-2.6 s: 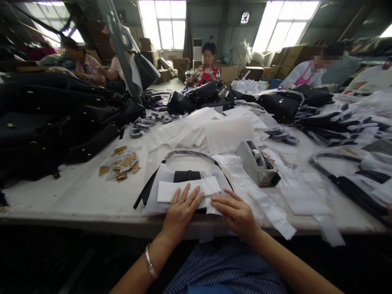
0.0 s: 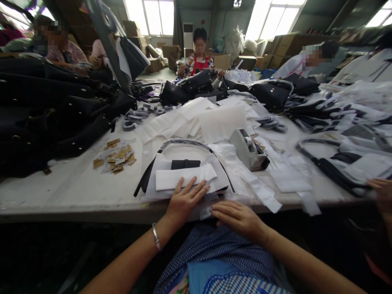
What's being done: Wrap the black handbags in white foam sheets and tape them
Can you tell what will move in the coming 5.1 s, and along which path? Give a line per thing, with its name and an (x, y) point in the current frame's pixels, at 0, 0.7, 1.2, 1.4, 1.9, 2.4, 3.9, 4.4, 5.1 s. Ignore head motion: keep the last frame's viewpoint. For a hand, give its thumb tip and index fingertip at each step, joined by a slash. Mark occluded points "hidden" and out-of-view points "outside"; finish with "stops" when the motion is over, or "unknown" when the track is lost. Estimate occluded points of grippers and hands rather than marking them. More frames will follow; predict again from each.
translucent white wrapping strip: (206, 204) (212, 206) (213, 197) (214, 191) (208, 178) (206, 175) stops
right hand: (222, 219)/(212, 212) (223, 225)/(214, 225) (224, 219)/(216, 219) (223, 206)/(216, 208) (211, 177)/(206, 177) (208, 175)/(203, 170) (249, 141)/(251, 144) (274, 154)/(273, 159) (270, 165)/(270, 166)

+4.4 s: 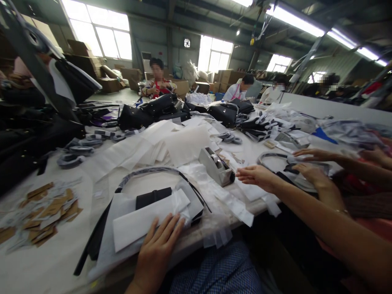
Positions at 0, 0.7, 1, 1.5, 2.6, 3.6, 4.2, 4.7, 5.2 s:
black handbag with white foam padding: (152, 214) (152, 214) (152, 214) (152, 214) (152, 214) (152, 214) (154, 207) (155, 201) (149, 201)
translucent white wrapping strip: (181, 204) (181, 204) (181, 203) (180, 205) (179, 213) (180, 209) (180, 197) (180, 192) (172, 184)
piece of clear tape: hidden (235, 178) (239, 181) (213, 208) (177, 210) (179, 204) hidden hidden hidden
left hand: (173, 234)/(184, 220) (174, 234)/(184, 220) (172, 235)/(183, 220) (172, 235)/(184, 221) (176, 236)/(186, 223) (176, 235)/(185, 222) (157, 238)/(171, 220) (133, 244)/(149, 223) (141, 241)/(134, 224)
right hand: (236, 169)/(237, 174) (236, 179)/(237, 180) (241, 179)/(241, 182) (218, 210)/(218, 209) (180, 213)/(178, 204) (172, 193)/(171, 193) (193, 210)/(178, 206) (188, 224)/(183, 219) (171, 228)/(172, 217)

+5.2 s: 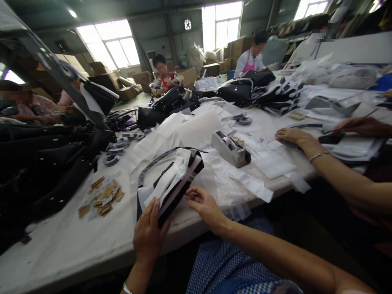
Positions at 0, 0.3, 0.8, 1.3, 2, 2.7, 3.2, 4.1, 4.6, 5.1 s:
black handbag with white foam padding: (170, 185) (170, 185) (168, 185) (166, 184) (171, 186) (178, 200) (179, 198) (179, 197) (183, 194) (186, 195)
translucent white wrapping strip: (186, 168) (187, 168) (184, 168) (178, 164) (187, 167) (206, 188) (203, 185) (202, 185) (201, 180) (204, 182)
translucent white wrapping strip: (219, 188) (224, 189) (224, 187) (195, 218) (164, 228) (163, 185) (160, 185) (155, 180) (155, 204) (164, 209)
left hand: (167, 214)/(158, 200) (165, 213)/(159, 200) (164, 212)/(156, 200) (162, 212)/(152, 200) (163, 213)/(160, 201) (173, 230)/(182, 218) (173, 228)/(180, 215) (173, 227)/(182, 213) (175, 228)/(179, 214) (176, 227)/(172, 216)
right hand: (188, 203)/(187, 194) (225, 193)/(219, 182) (228, 181)/(226, 183) (193, 199)/(190, 191) (181, 231)/(172, 229) (170, 181)/(168, 177) (164, 175)/(159, 172) (148, 162)/(151, 162) (168, 208)/(160, 213) (181, 221)/(169, 226)

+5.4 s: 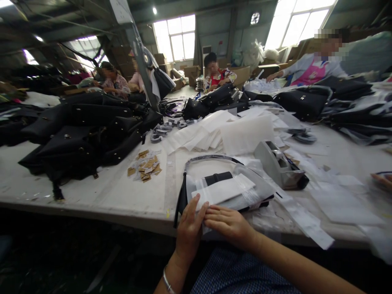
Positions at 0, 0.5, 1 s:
right hand: (213, 229)/(203, 228) (206, 180)/(207, 181) (198, 184)/(197, 187)

